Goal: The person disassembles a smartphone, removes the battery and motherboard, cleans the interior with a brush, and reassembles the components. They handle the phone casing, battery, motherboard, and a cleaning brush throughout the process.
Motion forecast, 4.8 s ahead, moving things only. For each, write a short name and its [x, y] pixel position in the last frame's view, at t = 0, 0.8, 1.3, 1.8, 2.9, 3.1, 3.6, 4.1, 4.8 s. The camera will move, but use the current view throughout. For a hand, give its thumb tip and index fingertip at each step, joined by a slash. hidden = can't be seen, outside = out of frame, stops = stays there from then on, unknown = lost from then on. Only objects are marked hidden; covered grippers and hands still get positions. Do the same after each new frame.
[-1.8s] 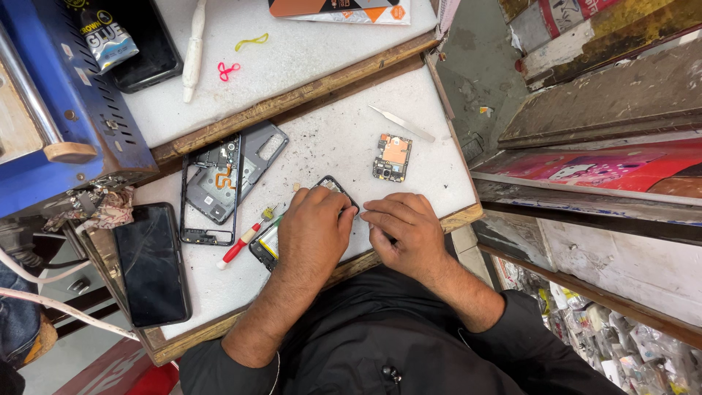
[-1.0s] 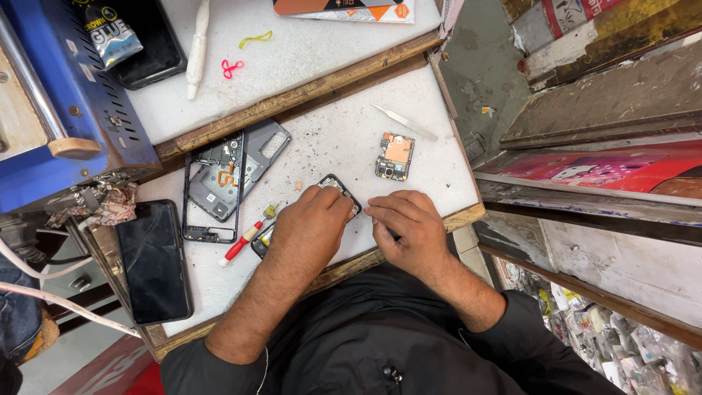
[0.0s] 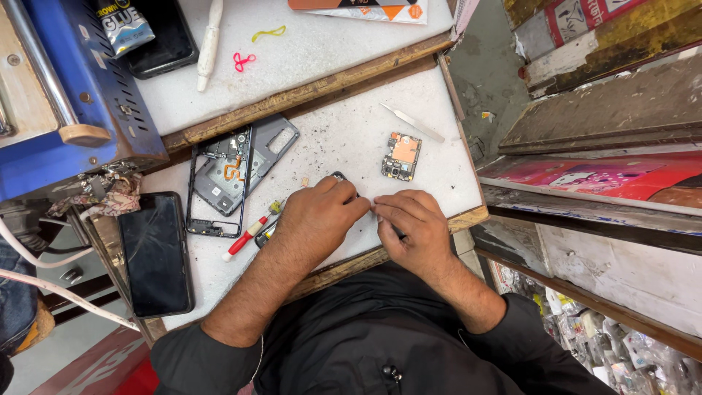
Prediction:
left hand: [351, 214]/[360, 207] [359, 203]/[357, 197] [358, 207]/[356, 203] [353, 208]/[354, 204] [352, 215]/[351, 209] [350, 212]/[352, 207] [199, 137]/[200, 134] [364, 204]/[364, 198] [359, 202]/[359, 193]
right hand: [385, 217]/[377, 209] [386, 218]/[376, 208] [387, 217]/[376, 207] [386, 217]/[376, 208] [385, 219]/[374, 209] [387, 219]/[377, 209] [402, 215]/[394, 204] [390, 216]/[383, 205] [392, 216]/[383, 203]

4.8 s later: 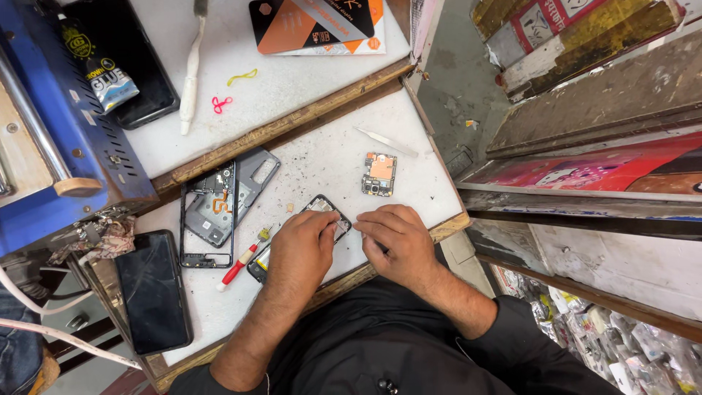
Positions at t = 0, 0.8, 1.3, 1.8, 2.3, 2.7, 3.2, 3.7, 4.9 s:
left hand: [335, 225]/[335, 216] [344, 233]/[339, 226] [347, 229]/[338, 224] [348, 232]/[340, 228] [343, 232]/[336, 226] stops

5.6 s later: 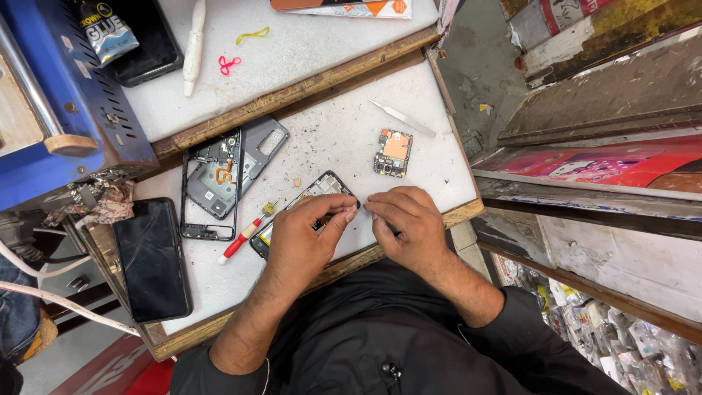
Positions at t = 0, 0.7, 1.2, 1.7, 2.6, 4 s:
left hand: [352, 214]/[351, 201] [340, 205]/[348, 194] [346, 204]/[350, 185] [342, 205]/[348, 191] stops

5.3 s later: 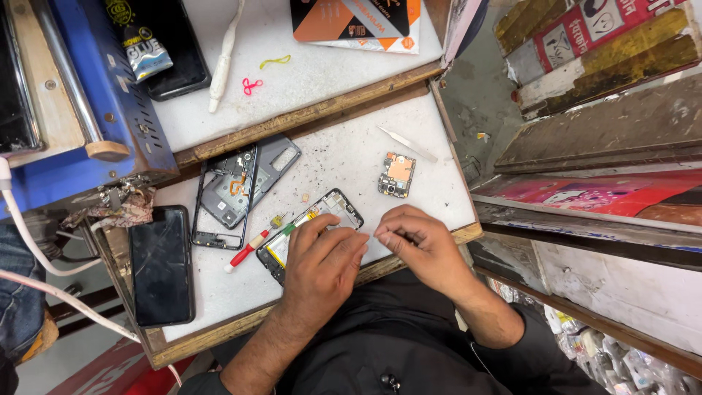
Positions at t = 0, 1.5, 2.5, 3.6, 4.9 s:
left hand: [363, 248]/[363, 234] [360, 266]/[360, 250] [358, 237]/[354, 227] [355, 240]/[363, 222] [347, 240]/[360, 224]
right hand: [382, 239]/[378, 237] [375, 263]/[374, 257] [390, 235]/[378, 230] stops

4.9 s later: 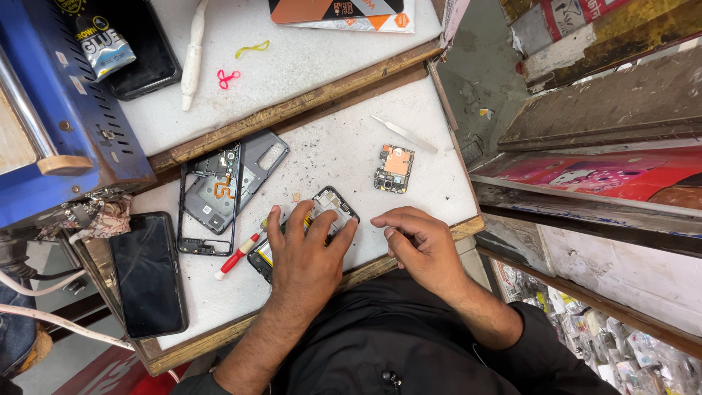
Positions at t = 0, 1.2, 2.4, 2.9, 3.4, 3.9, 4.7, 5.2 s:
phone motherboard with copper shield: [394, 169] [394, 169] [394, 169] [394, 169] [394, 169] [392, 169] [384, 359] [349, 294]
left hand: [339, 240]/[352, 222] [341, 225]/[353, 215] [337, 241]/[350, 223] [323, 256]/[319, 229] [305, 280]/[279, 237] [292, 279]/[278, 253] [333, 330]/[326, 326] [325, 307]/[324, 301]
right hand: [390, 233]/[374, 224] [391, 231]/[375, 224] [388, 234]/[373, 223] [368, 246]/[355, 224] [403, 213]/[401, 184] [393, 196]/[387, 145] [430, 372]/[437, 320] [365, 281]/[349, 246]

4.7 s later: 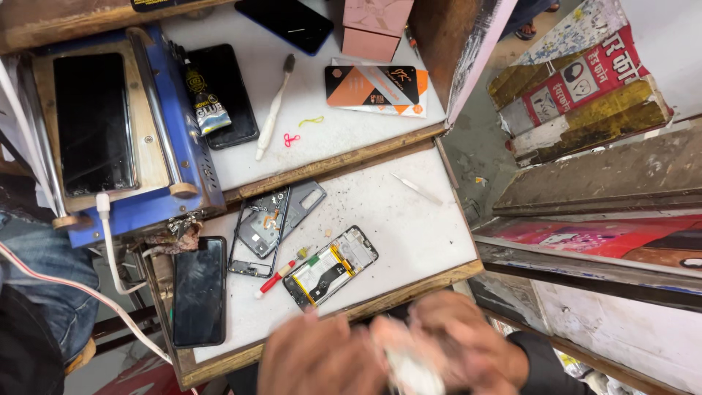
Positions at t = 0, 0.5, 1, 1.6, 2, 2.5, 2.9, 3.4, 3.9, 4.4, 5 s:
phone motherboard with copper shield: [409, 364] [372, 320] [357, 328] [369, 253] [339, 242] [357, 241] [355, 244] [356, 246] stops
left hand: [370, 333]/[366, 326] [355, 325]/[359, 313] [370, 342]/[335, 298] [376, 273]/[364, 218] [360, 261]/[316, 211] [367, 260]/[343, 212] [349, 239]/[349, 212] [344, 230]/[349, 222] stops
right hand: [449, 373]/[458, 326] [387, 309]/[374, 278] [369, 310]/[348, 288] [399, 264]/[392, 250] [388, 268]/[382, 253] [378, 272]/[376, 260] [372, 273]/[367, 262] [371, 274]/[369, 262] [388, 263]/[385, 253] [384, 267]/[382, 255] [377, 272]/[376, 259]

